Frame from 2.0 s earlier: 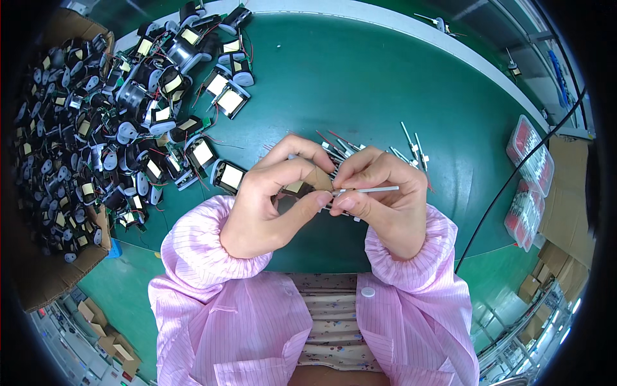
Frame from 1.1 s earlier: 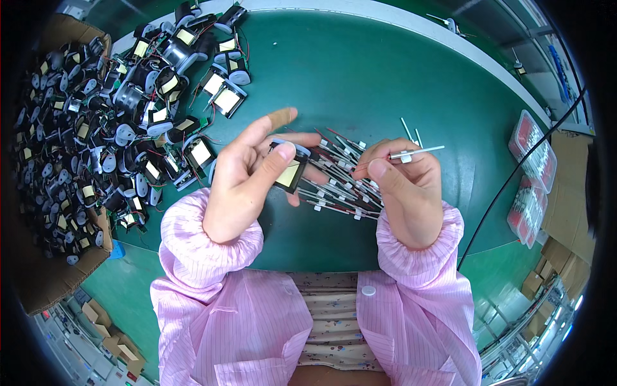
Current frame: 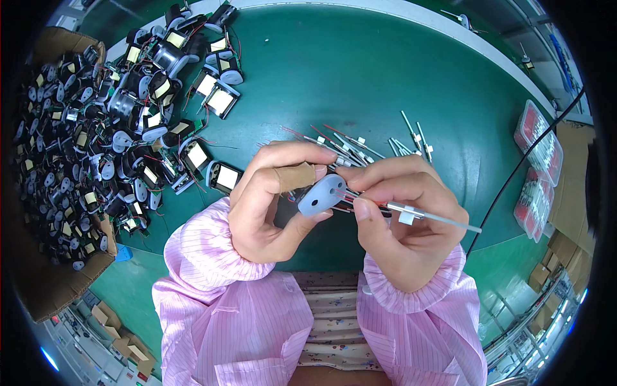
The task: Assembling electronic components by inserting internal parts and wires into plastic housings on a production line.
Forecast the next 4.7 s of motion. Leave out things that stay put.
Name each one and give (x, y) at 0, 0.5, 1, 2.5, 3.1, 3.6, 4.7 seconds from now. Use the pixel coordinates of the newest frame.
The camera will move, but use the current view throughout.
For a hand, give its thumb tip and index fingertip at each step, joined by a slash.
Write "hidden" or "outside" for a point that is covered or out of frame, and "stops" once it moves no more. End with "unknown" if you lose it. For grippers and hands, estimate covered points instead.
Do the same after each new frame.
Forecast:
black housing with grey cap: (318, 194) (321, 197) (325, 200) (314, 201) (407, 47) (427, 4) (427, 4)
black housing with grey cap: (221, 100) (221, 100) (221, 100) (221, 100) (227, 103) (232, 105) (290, 161)
white rod with red wires: (413, 212) (400, 217) (392, 232) (343, 201) (437, 52) hidden hidden
white rod with red wires: hidden hidden hidden hidden hidden (413, 133) (342, 44)
left hand: (330, 210)/(318, 172) (329, 213)/(320, 177) (332, 210)/(327, 178) (315, 203)/(321, 176) (236, 94)/(230, 63) (248, 116)/(232, 77) (328, 199)/(325, 188)
right hand: (356, 205)/(366, 193) (350, 205)/(364, 195) (348, 204)/(361, 198) (344, 210)/(352, 197) (435, 53)/(430, 53) (429, 155)/(431, 146) (365, 189)/(359, 174)

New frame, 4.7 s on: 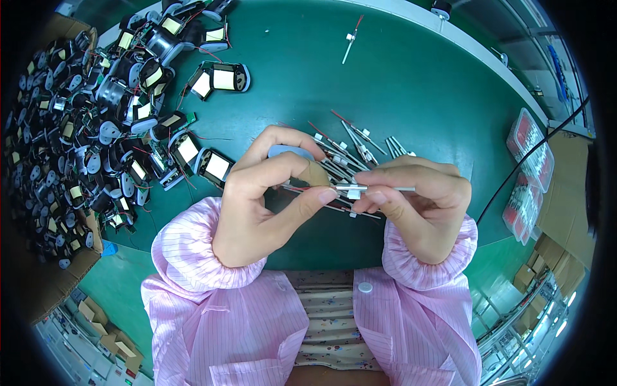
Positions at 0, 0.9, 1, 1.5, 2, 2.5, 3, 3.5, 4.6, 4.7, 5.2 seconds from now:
black housing with grey cap: (287, 158) (282, 160) (284, 158) (299, 195) (300, 199) (302, 200) (306, 203) (315, 193) (320, 190) (322, 181) outside
white rod with red wires: (364, 189) (380, 183) (395, 179) (401, 204) (387, 216) (386, 222) (366, 214) (356, 183) (352, 190) (350, 180) hidden
left hand: (325, 199)/(323, 188) (315, 194)/(321, 184) (312, 191)/(322, 177) (322, 201)/(312, 136) (325, 200)/(314, 152) (318, 200)/(315, 140) (319, 200)/(322, 162) (323, 218)/(332, 163) (314, 201)/(326, 172) (315, 195)/(325, 165) (226, 91)/(254, 63)
right hand: (366, 190)/(361, 175) (335, 194)/(337, 183) (343, 192)/(346, 179) (354, 204)/(359, 192) (343, 209)/(347, 196) (348, 214)/(347, 199) (339, 204)/(345, 184) (360, 192)/(360, 177) (353, 199)/(357, 189) (354, 189)/(357, 179) (425, 34)/(421, 13)

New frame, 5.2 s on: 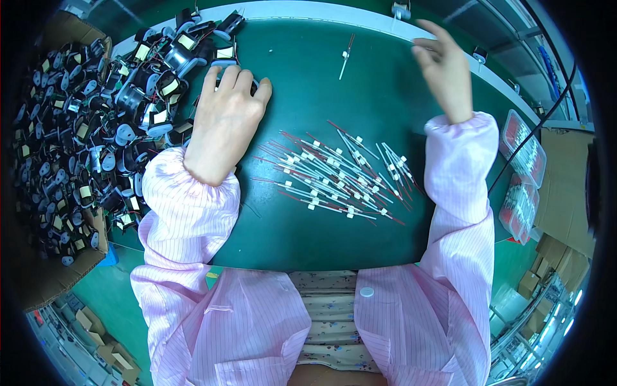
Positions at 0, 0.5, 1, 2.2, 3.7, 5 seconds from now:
black housing with grey cap: (243, 87) (244, 122) (311, 183) (303, 167) (324, 174) (328, 181)
white rod with red wires: (346, 56) (340, 62) (379, 179) (387, 185) (405, 182) (389, 199)
left hand: (238, 102)/(263, 78) (268, 116)/(286, 108) (344, 194)/(340, 198) (329, 196)/(336, 189) (325, 184)/(325, 147) (330, 189)/(331, 157)
right hand: (413, 49)/(409, 30) (361, 75)/(356, 73) (376, 193)/(369, 184) (350, 195)/(352, 187) (356, 185)/(364, 171) (348, 191)/(358, 180)

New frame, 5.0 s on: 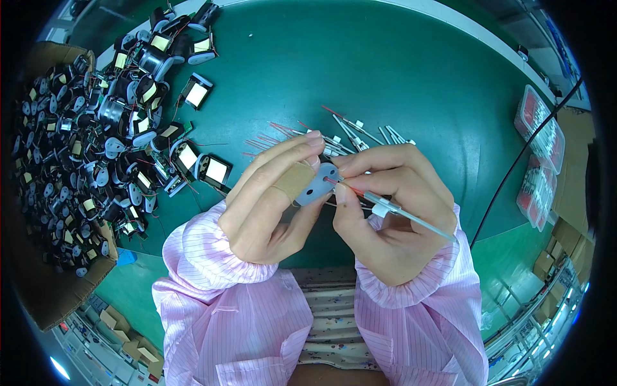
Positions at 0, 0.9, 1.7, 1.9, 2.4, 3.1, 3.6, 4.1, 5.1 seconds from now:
black housing with grey cap: (314, 184) (318, 188) (305, 191) (305, 198) (310, 183) (306, 191) hidden hidden hidden
black housing with grey cap: (196, 93) (196, 93) (196, 93) (196, 93) (196, 93) (196, 93) (195, 88) (243, 122) (284, 150)
white rod with red wires: (388, 206) (388, 199) (349, 191) (343, 198) (348, 180) (333, 192) hidden hidden hidden
white rod with red wires: (356, 125) (356, 125) (356, 125) (356, 125) (356, 125) (356, 125) (356, 125) (353, 118) (359, 178)
left hand: (323, 187)/(315, 157) (326, 185)/(317, 162) (329, 200)/(320, 148) (332, 208)/(321, 161) (324, 207)/(324, 161) (309, 208)/(309, 172) (202, 95)/(209, 68) (253, 115)/(254, 99) (308, 181)/(308, 173)
right hand: (339, 194)/(349, 182) (344, 187)/(352, 179) (369, 205)/(361, 181) (360, 209)/(356, 187) (351, 191)/(360, 181) (340, 198)/(338, 183) (408, 34)/(402, 11) (371, 126)/(366, 124) (358, 177)/(353, 173)

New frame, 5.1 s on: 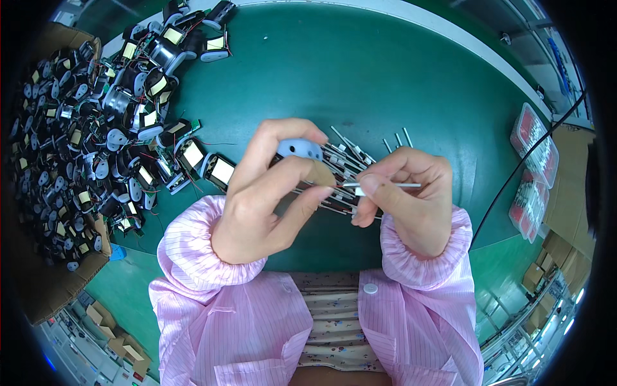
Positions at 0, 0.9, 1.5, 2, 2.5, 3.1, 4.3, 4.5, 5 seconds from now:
black housing with grey cap: (297, 154) (311, 192) (313, 199) (314, 201) (317, 196) (309, 192) (396, 22) stops
black housing with grey cap: (220, 171) (220, 171) (220, 171) (220, 171) (220, 171) (220, 171) (219, 169) (228, 167) (269, 150)
white rod with red wires: (371, 185) (419, 196) (402, 224) (368, 226) (351, 195) (343, 192) (393, 41) stops
left hand: (318, 186)/(320, 178) (326, 205)/(311, 144) (326, 210)/(317, 158) (329, 205)/(324, 155) (322, 218)/(332, 164) (310, 203)/(322, 169) (217, 164)/(200, 157) (234, 165)/(230, 141) (274, 144)/(297, 138)
right hand: (368, 184)/(364, 180) (367, 202)/(375, 189) (349, 211)/(362, 202) (337, 207)/(350, 196) (365, 202)/(356, 184) (349, 199)/(350, 187) (410, 170)/(412, 159) (401, 169)/(407, 168) (419, 150)/(418, 155)

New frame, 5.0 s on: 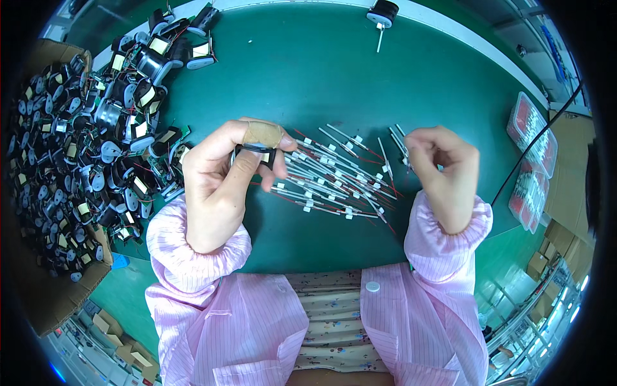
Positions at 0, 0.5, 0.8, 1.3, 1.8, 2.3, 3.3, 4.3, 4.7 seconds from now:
black housing with grey cap: (256, 154) (288, 189) (291, 186) (290, 194) (295, 213) (285, 210) (304, 204) (311, 210) (312, 210)
white rod with red wires: (407, 154) (363, 180) (358, 186) (360, 194) (363, 201) (377, 204) (410, 204) (396, 225) (393, 235)
left hand: (261, 148)/(282, 141) (334, 213)/(334, 186) (323, 204)/(318, 200) (322, 210)/(320, 205) (330, 220)/(332, 214) (319, 217)/(324, 214) (322, 224)/(309, 147) (321, 227)/(320, 156) (322, 225)/(321, 154)
right hand: (412, 146)/(411, 151) (398, 155)/(386, 149) (383, 166)/(377, 153) (353, 197)/(352, 182) (354, 204)/(356, 189) (334, 221)/(335, 201) (367, 208)/(370, 196) (360, 220)/(360, 208) (356, 221)/(358, 206)

